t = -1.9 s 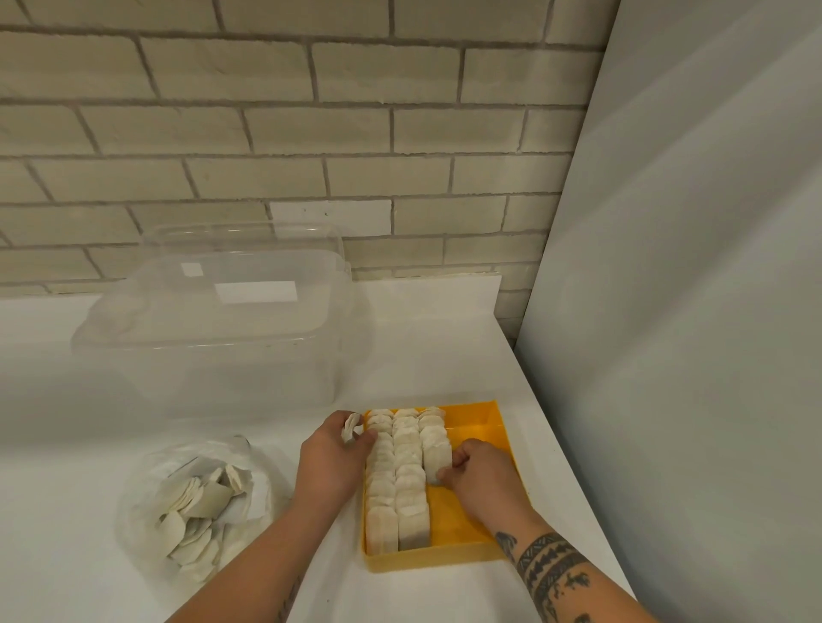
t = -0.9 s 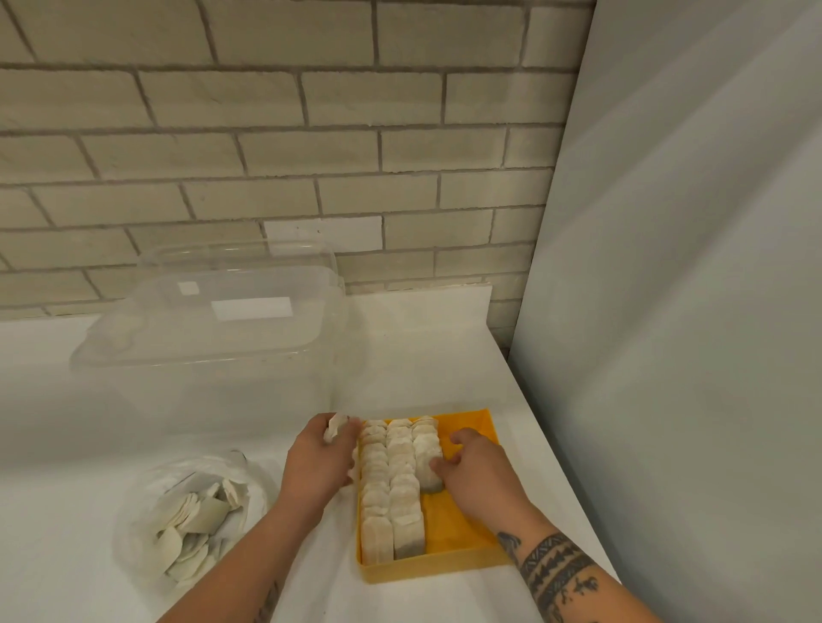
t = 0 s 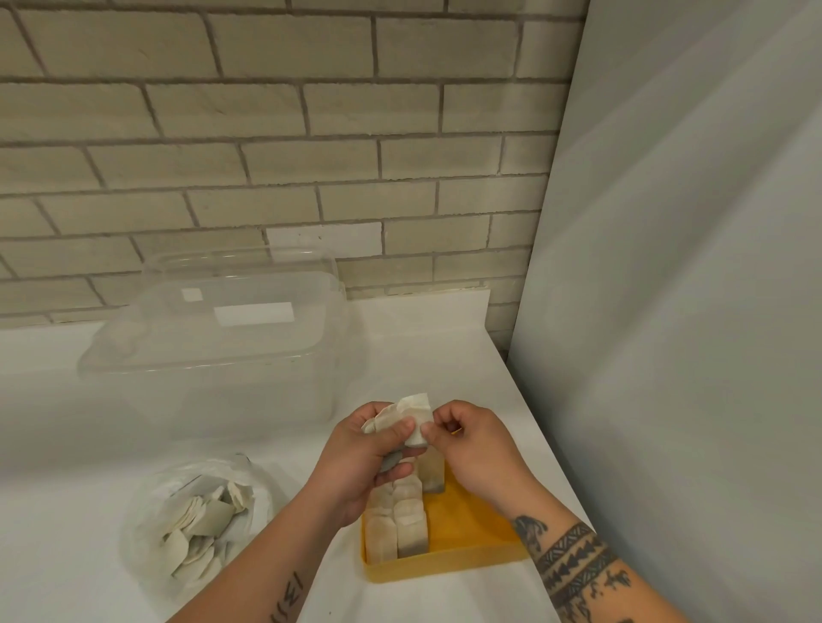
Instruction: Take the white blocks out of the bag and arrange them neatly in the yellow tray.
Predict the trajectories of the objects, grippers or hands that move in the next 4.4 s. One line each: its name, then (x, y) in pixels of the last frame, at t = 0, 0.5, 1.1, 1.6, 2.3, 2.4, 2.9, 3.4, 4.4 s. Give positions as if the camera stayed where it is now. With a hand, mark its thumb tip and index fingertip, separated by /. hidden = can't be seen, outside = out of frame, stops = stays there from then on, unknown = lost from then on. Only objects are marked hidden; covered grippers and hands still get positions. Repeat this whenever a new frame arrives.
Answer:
bunch of white blocks: (383, 424) (352, 416) (349, 450) (349, 451) (397, 442) (392, 441) (389, 434) (350, 455) (343, 430)
white block: (415, 416) (441, 427) (436, 481) (434, 482) (435, 483) (435, 483) (435, 483) hidden hidden
white block: hidden hidden hidden hidden (411, 433) (415, 432) (429, 420) (440, 482) (436, 495)
left hand: (415, 420)/(409, 412) (360, 416)/(371, 406) (365, 450)/(359, 438) (366, 452)/(360, 440) (427, 456)/(414, 403) (431, 448)/(421, 419) (418, 432)/(411, 426) (370, 452)/(358, 444) (357, 437)/(362, 419)
right hand: (424, 422)/(428, 430) (446, 429)/(450, 439) (434, 479)/(448, 479) (429, 492)/(446, 491) (405, 427)/(407, 431) (417, 416)/(419, 426) (428, 418)/(432, 429) (440, 484)/(447, 488) (435, 472)/(451, 460)

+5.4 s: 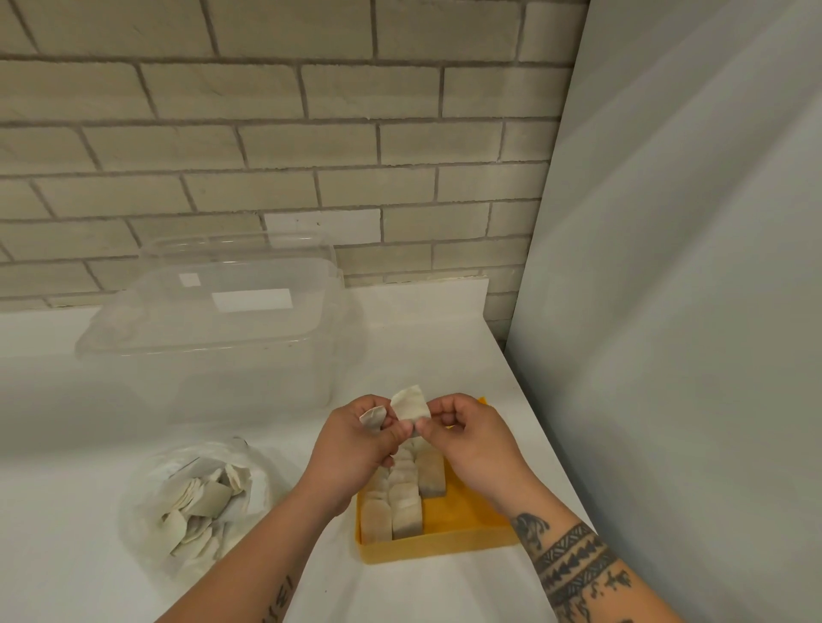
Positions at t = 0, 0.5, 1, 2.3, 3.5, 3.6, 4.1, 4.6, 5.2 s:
bunch of white blocks: (372, 417) (340, 434) (346, 446) hidden hidden hidden hidden hidden hidden
white block: (410, 406) (439, 442) (432, 484) (435, 485) hidden hidden hidden hidden hidden
white block: hidden hidden hidden (417, 397) (432, 497) (432, 498) (432, 502) (430, 498) hidden
left hand: (412, 424)/(398, 424) (363, 430)/(350, 417) (358, 439)/(355, 434) (413, 407)/(420, 409) (362, 451)/(353, 434) (361, 451)/(354, 435) (360, 451)/(354, 439) (362, 451)/(354, 439) (269, 419)/(280, 426)
right hand: (417, 417)/(424, 413) (438, 447)/(442, 451) (428, 494)/(444, 490) (416, 403)/(420, 409) (433, 494)/(445, 489) (433, 494)/(445, 490) (451, 493)/(451, 483) (426, 525)/(442, 494) (323, 453)/(329, 447)

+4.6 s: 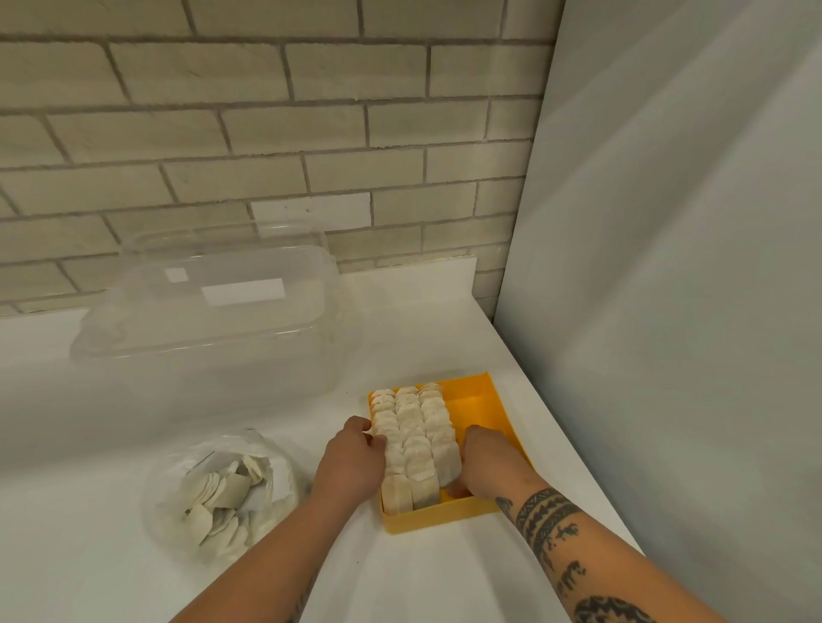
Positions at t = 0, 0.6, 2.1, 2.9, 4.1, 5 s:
bunch of white blocks: hidden hidden (168, 435) (178, 434) (149, 458) (252, 477)
white block: hidden hidden hidden hidden (214, 477) (257, 435)
left hand: (378, 430)/(367, 420) (288, 406)/(300, 412) (176, 448)/(195, 426) (178, 406)/(208, 408) (164, 452)/(175, 428) (272, 455)/(294, 444)
right hand: (445, 492)/(456, 463) (345, 434)/(351, 428) (205, 448)/(214, 454) (215, 452)/(216, 452) (229, 468)/(228, 474) (258, 430)/(264, 422)

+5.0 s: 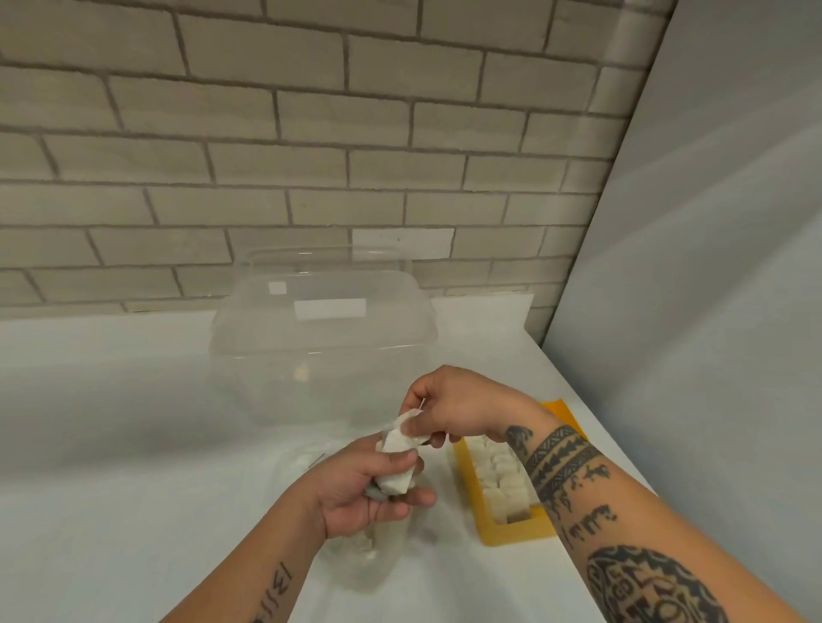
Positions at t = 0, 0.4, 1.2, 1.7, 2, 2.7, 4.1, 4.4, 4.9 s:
bunch of white blocks: (396, 471) (420, 423) (510, 423) (457, 449) (457, 449) (460, 428) (464, 449) (461, 449) (467, 427)
white block: (405, 433) (482, 385) (548, 410) (550, 486) (543, 488) (546, 490) hidden hidden hidden
left hand: (423, 451)/(424, 445) (446, 407)/(448, 407) (534, 418)/(537, 423) (473, 447)/(464, 448) (471, 448)/(465, 450) (479, 420)/(470, 420) (480, 451)/(469, 438) (474, 452)/(463, 438) (487, 419)/(479, 417)
right hand: (403, 428)/(404, 422) (476, 374)/(477, 381) (542, 424)/(548, 423) (552, 497)/(551, 487) (542, 497)/(547, 475) (546, 480)/(553, 460) (554, 498)/(556, 490) (539, 504)/(547, 489) (552, 447)/(565, 445)

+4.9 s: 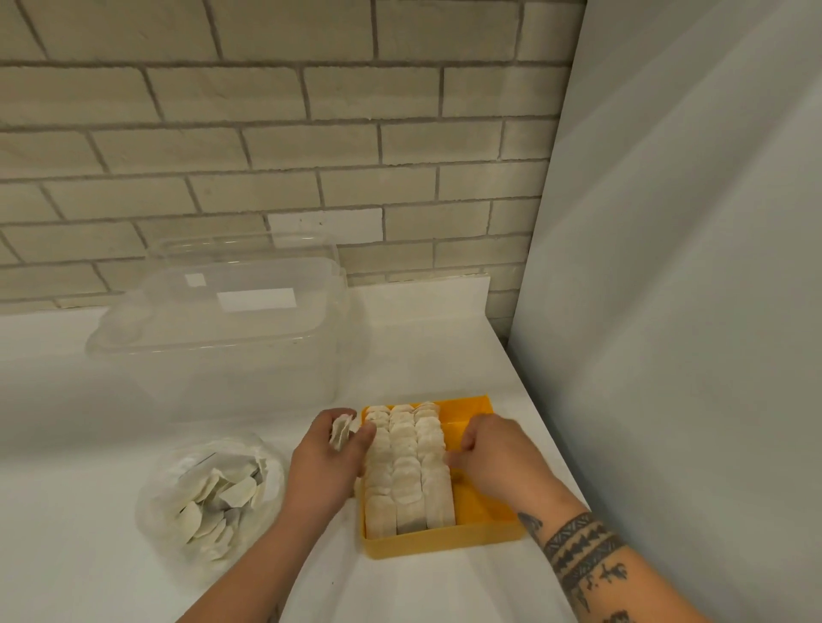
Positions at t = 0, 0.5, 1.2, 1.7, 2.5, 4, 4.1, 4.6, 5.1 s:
bunch of white blocks: (343, 429) (390, 396) (402, 402) (348, 415) (351, 420) (392, 408) (393, 410) (358, 398) (349, 426)
white block: hidden (406, 408) (442, 416) (456, 420) (449, 421) hidden hidden (449, 417) hidden
white block: hidden hidden hidden hidden hidden (426, 426) (428, 422) (457, 393) (449, 420)
left hand: (367, 421)/(360, 419) (406, 367)/(420, 384) (434, 398)/(437, 403) (370, 407)/(357, 406) (371, 415)/(362, 411) (423, 406)/(419, 407) (423, 411)/(422, 407) (378, 395)/(383, 400) (368, 425)/(357, 422)
right hand: (445, 452)/(461, 450) (405, 408)/(419, 402) (442, 393)/(437, 393) (459, 404)/(454, 402) (447, 399)/(452, 401) (430, 406)/(424, 406) (434, 404)/(431, 403) (460, 383)/(460, 383) (447, 410)/(452, 413)

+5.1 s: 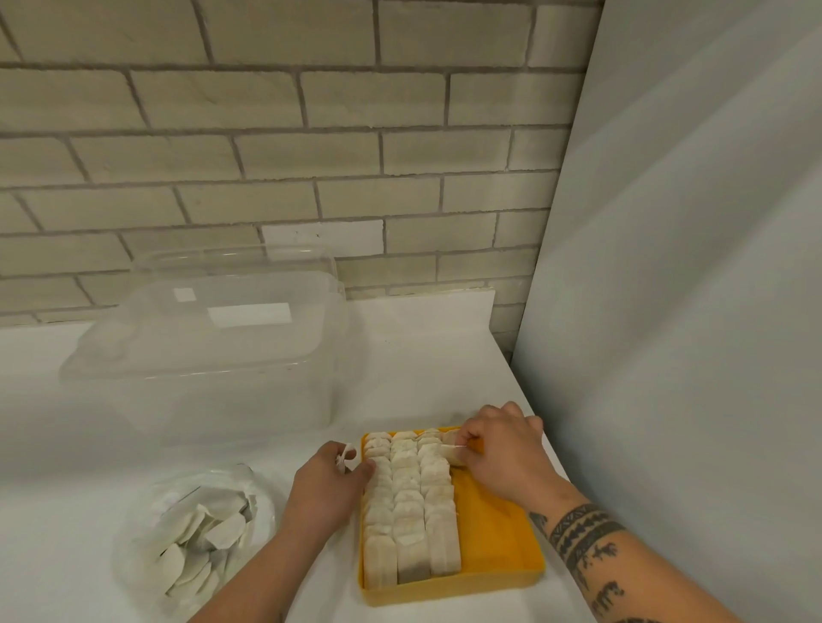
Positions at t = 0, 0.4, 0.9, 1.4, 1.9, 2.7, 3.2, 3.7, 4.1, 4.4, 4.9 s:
bunch of white blocks: (347, 457) (351, 457) (350, 458) (344, 447) (400, 453) (372, 453) (353, 470) (350, 472) (358, 467) stops
white block: hidden hidden hidden hidden (419, 446) (456, 425) (463, 459) stops
left hand: (367, 457)/(355, 453) (367, 458)/(359, 455) (369, 456)/(358, 455) (361, 439)/(351, 443) (421, 450)/(414, 446) (403, 441)/(399, 442) (371, 469)/(354, 446) (370, 466)/(353, 444) (367, 465)/(365, 446) stops
right hand: (452, 441)/(458, 444) (459, 437)/(458, 438) (458, 429)/(462, 428) (462, 432)/(469, 434) (423, 447)/(419, 420) (462, 410)/(457, 410) (458, 440)/(458, 438) (471, 430)/(471, 424) (449, 478)/(453, 463) (447, 474)/(445, 458) (451, 475)/(455, 438)

